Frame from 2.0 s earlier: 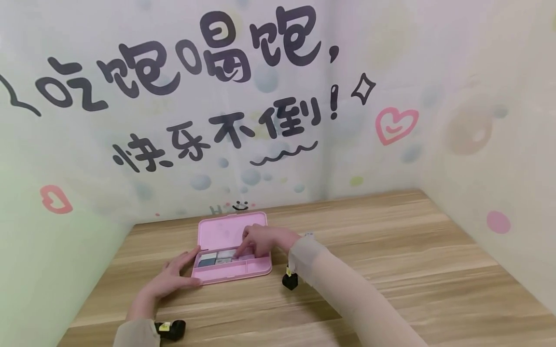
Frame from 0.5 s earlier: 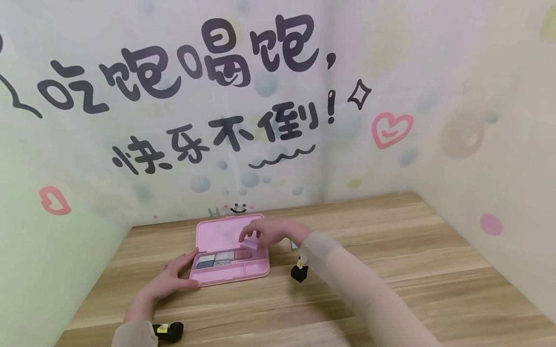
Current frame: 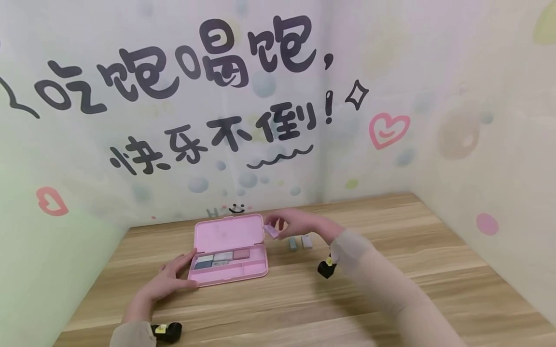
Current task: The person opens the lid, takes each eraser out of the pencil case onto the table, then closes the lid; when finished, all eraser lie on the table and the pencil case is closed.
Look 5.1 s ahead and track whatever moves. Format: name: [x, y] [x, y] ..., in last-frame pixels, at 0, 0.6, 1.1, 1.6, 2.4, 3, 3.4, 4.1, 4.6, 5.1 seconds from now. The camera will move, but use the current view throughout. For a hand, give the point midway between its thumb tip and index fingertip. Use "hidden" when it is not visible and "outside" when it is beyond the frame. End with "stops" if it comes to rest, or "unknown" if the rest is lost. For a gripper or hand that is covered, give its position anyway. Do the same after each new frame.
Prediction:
purple eraser: [271, 231] [305, 232] [320, 229] [323, 233] [322, 238] stops
right hand: [270, 232] [305, 233] [320, 231] [323, 236] [322, 239] [321, 240] [319, 234] [262, 238] [244, 248] [240, 254]

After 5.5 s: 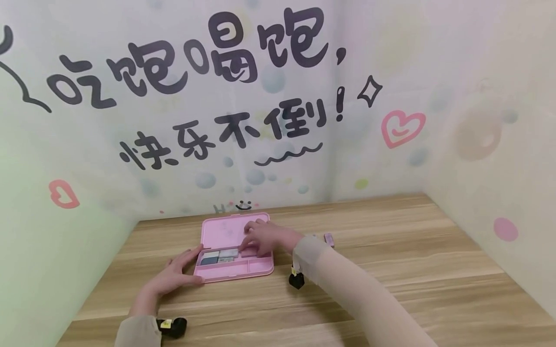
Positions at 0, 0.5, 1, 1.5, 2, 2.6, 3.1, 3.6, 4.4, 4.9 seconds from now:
pink eraser: [248, 252] [248, 252] [248, 244] [259, 239] [276, 234] [300, 229] [315, 229] [336, 228] [344, 235] [342, 237]
right hand: [248, 252] [248, 252] [247, 242] [260, 240] [277, 236] [300, 231] [314, 230] [335, 229] [345, 237] [343, 239]

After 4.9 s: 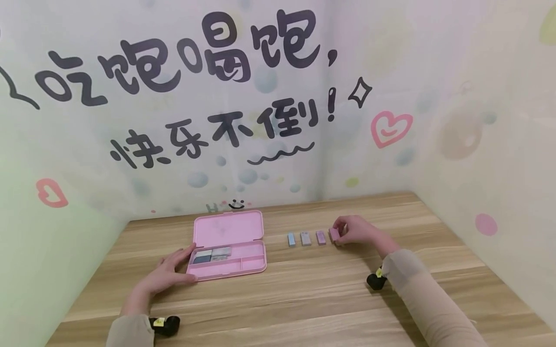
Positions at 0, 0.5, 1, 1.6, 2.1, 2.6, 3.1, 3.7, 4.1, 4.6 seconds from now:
right hand: [334, 236] [334, 237] [333, 237] [303, 225] [243, 239] [222, 252] [218, 254] [219, 255] [220, 255] [222, 250]

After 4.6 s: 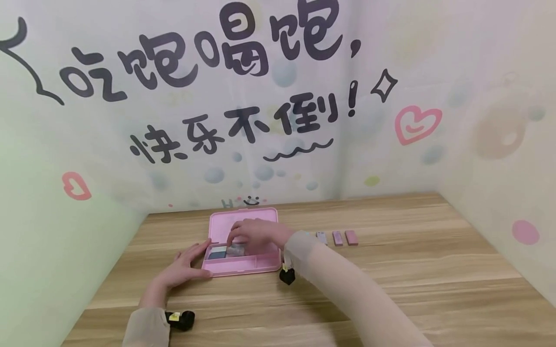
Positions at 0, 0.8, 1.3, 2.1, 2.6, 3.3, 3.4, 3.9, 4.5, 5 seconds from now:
grey-green patterned eraser: [236, 251] [263, 234] [282, 233] [306, 246] [310, 255] [311, 258] stops
right hand: [236, 248] [263, 236] [282, 235] [306, 247] [310, 257] stops

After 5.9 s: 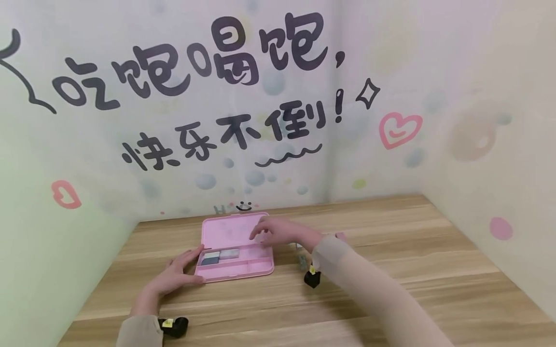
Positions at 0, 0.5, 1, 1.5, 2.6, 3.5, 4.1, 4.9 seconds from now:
pale lavender-white eraser: [229, 254] [229, 254] [229, 254] [229, 253] [229, 253] [246, 235] [262, 239] [293, 241]
right hand: [255, 241] [235, 248] [230, 252] [230, 250] [229, 253] [246, 237] [262, 239] [291, 241]

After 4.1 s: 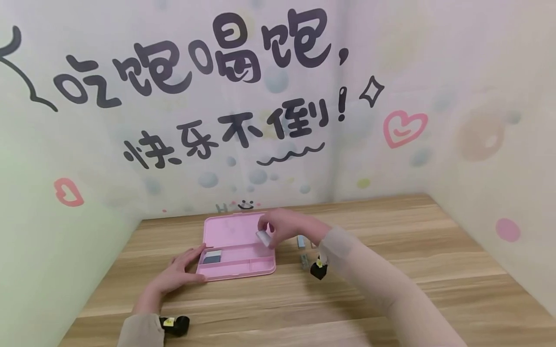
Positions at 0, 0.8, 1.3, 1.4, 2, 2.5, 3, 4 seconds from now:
pale lavender-white eraser: [264, 238] [295, 240] [313, 249] [316, 251] [320, 257] stops
right hand: [264, 238] [293, 241] [311, 251] [314, 253] [319, 258] [318, 260] [318, 262] [268, 242]

